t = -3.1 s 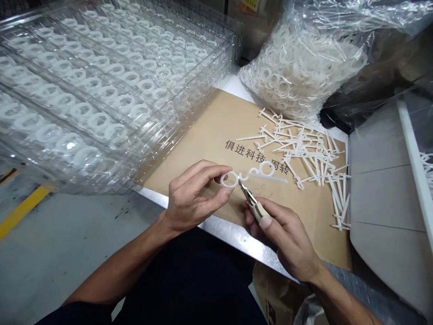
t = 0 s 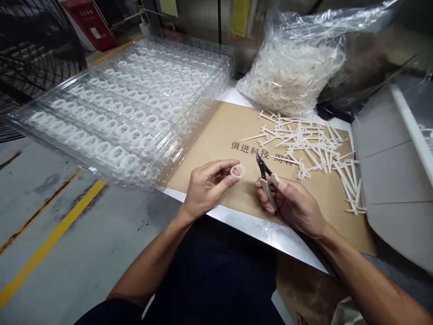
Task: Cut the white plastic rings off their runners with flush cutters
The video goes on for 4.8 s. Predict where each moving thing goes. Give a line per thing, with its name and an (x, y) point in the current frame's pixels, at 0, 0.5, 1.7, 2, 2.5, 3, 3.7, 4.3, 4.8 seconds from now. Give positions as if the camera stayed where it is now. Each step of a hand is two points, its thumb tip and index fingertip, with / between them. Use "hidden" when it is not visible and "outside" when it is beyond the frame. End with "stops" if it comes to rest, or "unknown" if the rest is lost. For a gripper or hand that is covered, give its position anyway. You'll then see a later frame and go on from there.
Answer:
flush cutters with beige handles: (267, 178) (269, 177) (270, 174) (273, 171) (273, 170) (278, 168) (277, 169) (271, 175) (272, 176)
white plastic ring: (237, 172) (241, 174) (244, 178) (253, 190) (256, 193) (254, 188) (251, 186) (254, 186) (255, 188)
left hand: (239, 177)/(240, 164) (243, 183)/(242, 167) (245, 188)/(245, 171) (252, 197)/(257, 188) (255, 200)/(260, 189) (256, 197)/(256, 184) (252, 194)/(252, 179) (255, 197)/(258, 182) (256, 197)/(257, 183)
right hand: (276, 179)/(258, 187) (280, 182)/(260, 187) (279, 183)/(259, 185) (258, 189)/(261, 180) (260, 182)/(259, 180) (264, 183)/(263, 181) (264, 186)/(264, 183) (257, 189)/(261, 185) (258, 187)/(260, 183)

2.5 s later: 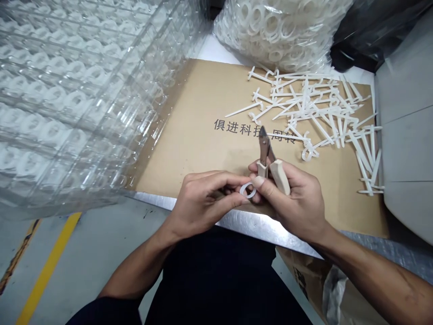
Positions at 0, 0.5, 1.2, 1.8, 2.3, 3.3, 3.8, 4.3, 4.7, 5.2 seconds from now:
flush cutters with beige handles: (269, 158) (276, 155) (274, 156) (267, 166) (268, 166) (269, 161) (276, 156) stops
white plastic ring: (248, 190) (244, 184) (242, 180) (244, 183) (246, 184) (251, 194) (247, 188) (228, 171) stops
left hand: (248, 198)/(253, 185) (248, 195)/(247, 178) (243, 191)/(242, 171) (247, 195)/(249, 176) (248, 196)/(248, 176) (253, 203)/(254, 190) (249, 198)/(249, 180) (235, 181)/(227, 162) stops
right hand: (252, 176)/(251, 171) (257, 177)/(256, 173) (258, 180)/(258, 177) (247, 188)/(253, 180) (250, 185)/(252, 177) (257, 177)/(254, 170) (262, 175)/(258, 165) stops

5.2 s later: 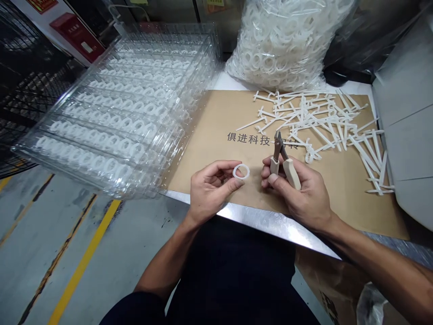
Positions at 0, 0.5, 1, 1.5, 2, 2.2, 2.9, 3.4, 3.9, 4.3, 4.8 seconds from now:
flush cutters with beige handles: (281, 158) (280, 159) (281, 164) (277, 167) (273, 169) (272, 171) (266, 162) (269, 168) (272, 163) (275, 160) hidden
white plastic ring: (241, 172) (240, 171) (112, 145) (125, 36) hidden hidden hidden hidden hidden hidden hidden
left hand: (246, 180)/(240, 165) (243, 178)/(242, 165) (122, 156)/(106, 120) (126, 39)/(128, 35) (120, 8)/outside outside outside outside outside/(425, 181) unknown

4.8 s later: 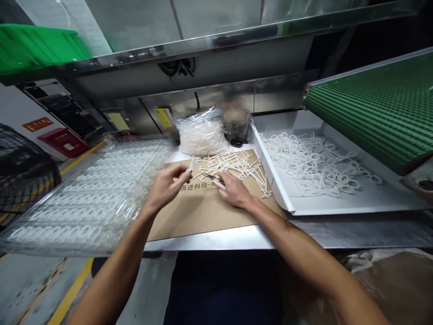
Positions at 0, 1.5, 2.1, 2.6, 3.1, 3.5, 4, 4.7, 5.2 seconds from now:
flush cutters with beige handles: hidden (220, 191) (207, 195) (196, 210) stops
white plastic ring: (189, 172) (186, 205) (177, 205) stops
white plastic runner with ring: (194, 164) (209, 200) (201, 192) (210, 189) (213, 191) (213, 191) (214, 191) stops
left hand: (192, 173)/(192, 176) (186, 204)/(188, 202) (177, 208)/(179, 202) (179, 208)/(176, 200) (179, 208)/(176, 200) (179, 208)/(176, 200) (181, 208)/(177, 200) stops

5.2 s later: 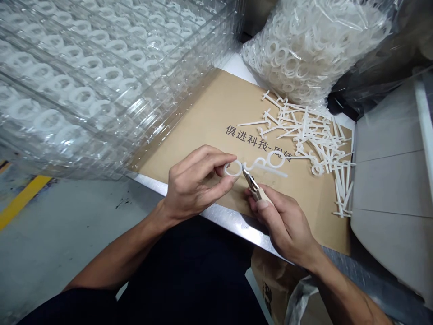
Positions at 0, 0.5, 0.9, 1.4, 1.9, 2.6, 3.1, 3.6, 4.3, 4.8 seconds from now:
white plastic ring: (233, 168) (230, 166) (231, 165) (231, 165) (231, 165) (232, 165) (232, 165) (230, 166) outside outside
white plastic runner with ring: (271, 162) (325, 195) stops
left hand: (234, 172)/(239, 160) (232, 172)/(236, 159) (237, 175)/(234, 158) (236, 174)/(234, 158) (236, 176)/(235, 156) (235, 175)/(236, 157) (236, 177)/(235, 158) (236, 179)/(235, 159) outside outside
right hand: (257, 196)/(248, 206) (256, 192)/(246, 203) (259, 192)/(246, 200) (258, 192)/(244, 197) (258, 194)/(244, 197) (257, 195)/(244, 199) (257, 195)/(245, 199) (261, 193)/(249, 202) unknown

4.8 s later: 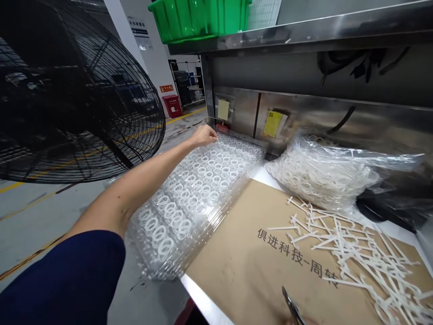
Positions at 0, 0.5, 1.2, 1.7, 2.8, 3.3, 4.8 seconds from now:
white plastic runner with ring: outside outside outside (290, 270) (281, 269) (288, 283) (292, 288)
left hand: (216, 142)/(216, 141) (231, 130)/(228, 126) outside (300, 287)/(278, 268) (270, 280)/(270, 265) (274, 286)/(276, 273) (273, 288)/(278, 276)

